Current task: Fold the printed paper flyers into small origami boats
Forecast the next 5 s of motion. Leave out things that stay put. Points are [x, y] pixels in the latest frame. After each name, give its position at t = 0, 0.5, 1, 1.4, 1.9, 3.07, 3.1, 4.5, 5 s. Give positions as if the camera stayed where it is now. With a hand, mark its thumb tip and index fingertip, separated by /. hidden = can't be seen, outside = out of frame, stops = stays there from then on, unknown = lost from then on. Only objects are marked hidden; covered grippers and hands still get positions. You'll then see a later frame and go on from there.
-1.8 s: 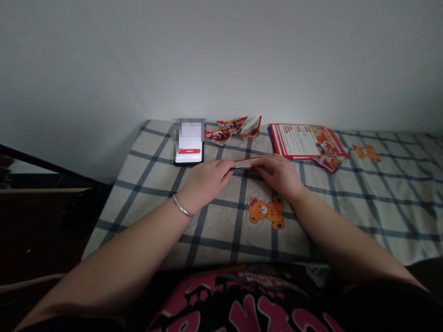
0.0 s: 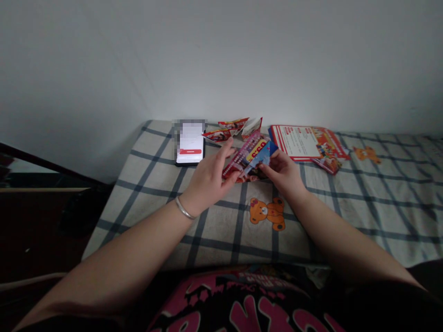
colorful folded paper flyer: [248, 158] [247, 163] [249, 167] [247, 169] [243, 165] stops
left hand: [238, 173]/[234, 140] [232, 174]/[238, 148] [244, 189]/[250, 179] [242, 192]/[246, 174] [243, 190]/[246, 179] [240, 187]/[252, 181] [240, 187]/[253, 181] [242, 188]/[251, 182] [238, 189]/[247, 184]
right hand: [259, 165]/[269, 163] [254, 168]/[261, 157] [257, 167]/[261, 165] [260, 174]/[253, 167] [253, 179]/[255, 179] [255, 176]/[255, 176] [255, 176]/[255, 176] [260, 176]/[251, 157] [265, 175]/[252, 159]

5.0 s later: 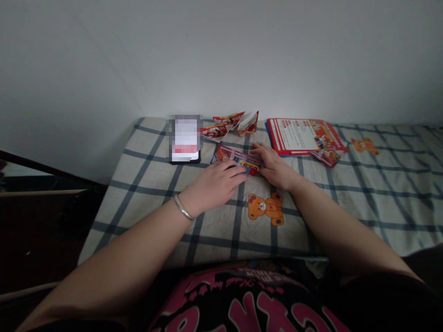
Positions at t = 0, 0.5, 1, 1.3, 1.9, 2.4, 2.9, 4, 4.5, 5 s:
colorful folded paper flyer: [239, 160] [240, 163] [241, 164] [242, 165] [240, 168] [240, 171] [240, 162] [243, 171] stops
left hand: [235, 186]/[245, 180] [229, 173]/[239, 163] [229, 171]/[232, 154] [227, 165]/[239, 151] [223, 162]/[228, 139] [230, 172]/[236, 159] [233, 179]/[240, 178] [237, 190]/[239, 180] [236, 183]/[234, 180] [234, 180]/[229, 179]
right hand: [262, 170]/[249, 154] [249, 172]/[247, 155] [249, 171]/[247, 155] [249, 173]/[248, 154] [249, 177]/[251, 163] [251, 174]/[251, 164] [263, 168]/[250, 170] [257, 174]/[247, 169] [250, 181]/[253, 180] [251, 175]/[251, 173]

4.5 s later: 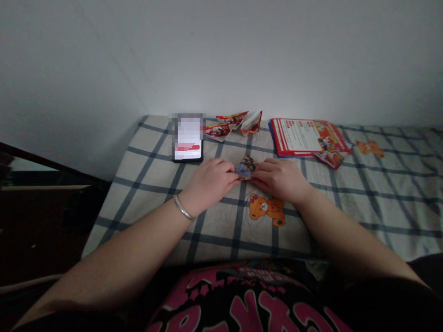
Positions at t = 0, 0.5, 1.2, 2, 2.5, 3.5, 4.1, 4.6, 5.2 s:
colorful folded paper flyer: [246, 169] [244, 168] [244, 169] [243, 169] [246, 167] [246, 163] [247, 166] [247, 166] [246, 159]
left hand: [238, 183]/[236, 180] [236, 179]/[231, 179] [236, 173]/[230, 175] [230, 172]/[233, 166] [235, 178]/[241, 174] [239, 182]/[244, 174] [229, 176]/[223, 179] [228, 174]/[221, 181] [229, 172]/[222, 175]
right hand: [252, 181]/[255, 180] [253, 175]/[253, 173] [251, 169]/[251, 170] [251, 167]/[253, 168] [250, 167]/[252, 167] [255, 174]/[249, 175] [272, 172]/[266, 174] [277, 173]/[272, 177] [270, 160]/[273, 155]

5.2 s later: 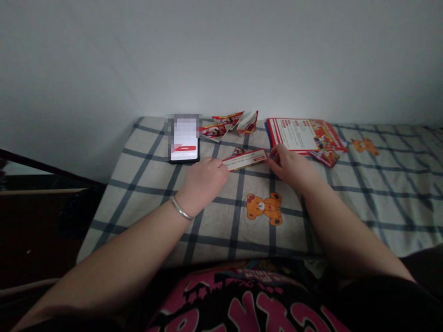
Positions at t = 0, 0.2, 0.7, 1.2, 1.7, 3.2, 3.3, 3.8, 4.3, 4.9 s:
colorful folded paper flyer: [243, 160] [243, 160] [241, 165] [242, 166] [241, 169] [245, 174] [245, 174] [245, 172] [243, 168] [245, 166]
left hand: [226, 172]/[219, 176] [226, 171]/[221, 174] [226, 168]/[232, 158] [227, 170]/[240, 150] [223, 167]/[230, 169] [236, 176]/[236, 171] [236, 175]/[235, 173] [233, 174]/[235, 155] [231, 170]/[235, 149] [227, 167]/[229, 162]
right hand: [267, 160]/[270, 155] [259, 159]/[262, 152] [254, 173]/[258, 165] [252, 173]/[252, 165] [255, 174]/[255, 168] [256, 165]/[258, 166] [254, 167]/[256, 167] [261, 159]/[264, 159] [263, 154]/[267, 154] [260, 156]/[265, 156]

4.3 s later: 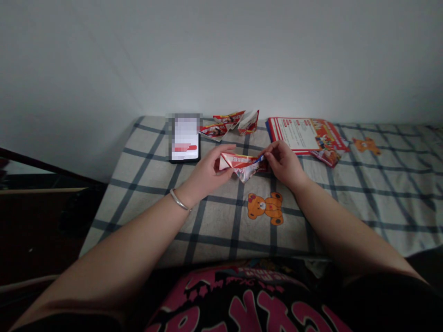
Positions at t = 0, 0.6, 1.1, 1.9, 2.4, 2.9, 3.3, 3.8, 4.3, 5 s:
left hand: [232, 169]/[235, 148] [228, 167]/[230, 161] [228, 168]/[231, 158] [222, 163]/[231, 163] [231, 174]/[235, 165] [237, 182]/[238, 171] [233, 173]/[237, 161] [242, 187]/[248, 175] [238, 174]/[245, 167] [238, 180]/[242, 178]
right hand: [264, 153]/[268, 154] [261, 156]/[266, 155] [261, 158]/[264, 157] [260, 163]/[263, 161] [256, 172]/[253, 159] [259, 169]/[254, 155] [259, 163]/[256, 157] [258, 164]/[255, 156] [266, 176]/[255, 169] [255, 176]/[255, 175]

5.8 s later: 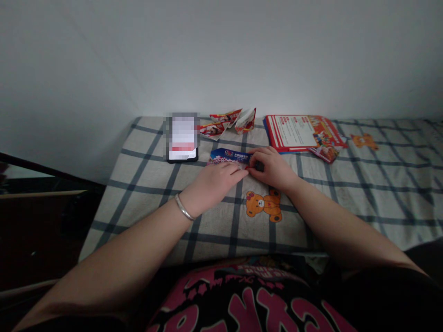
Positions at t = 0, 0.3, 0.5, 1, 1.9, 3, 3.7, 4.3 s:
colorful folded paper flyer: [235, 159] [234, 159] [234, 159] [235, 160] [235, 159] [240, 169] stops
left hand: [234, 178]/[244, 173] [236, 181]/[245, 177] [239, 182]/[247, 177] [237, 182]/[247, 176] [234, 183]/[245, 177] [230, 179]/[239, 168] [229, 180]/[234, 165] [231, 168]/[233, 157]
right hand: [249, 169]/[252, 169] [251, 167]/[253, 166] [252, 167]/[253, 160] [252, 170]/[248, 150] [260, 168]/[248, 153] [249, 168]/[246, 165] [251, 174]/[245, 171] [252, 167]/[248, 166]

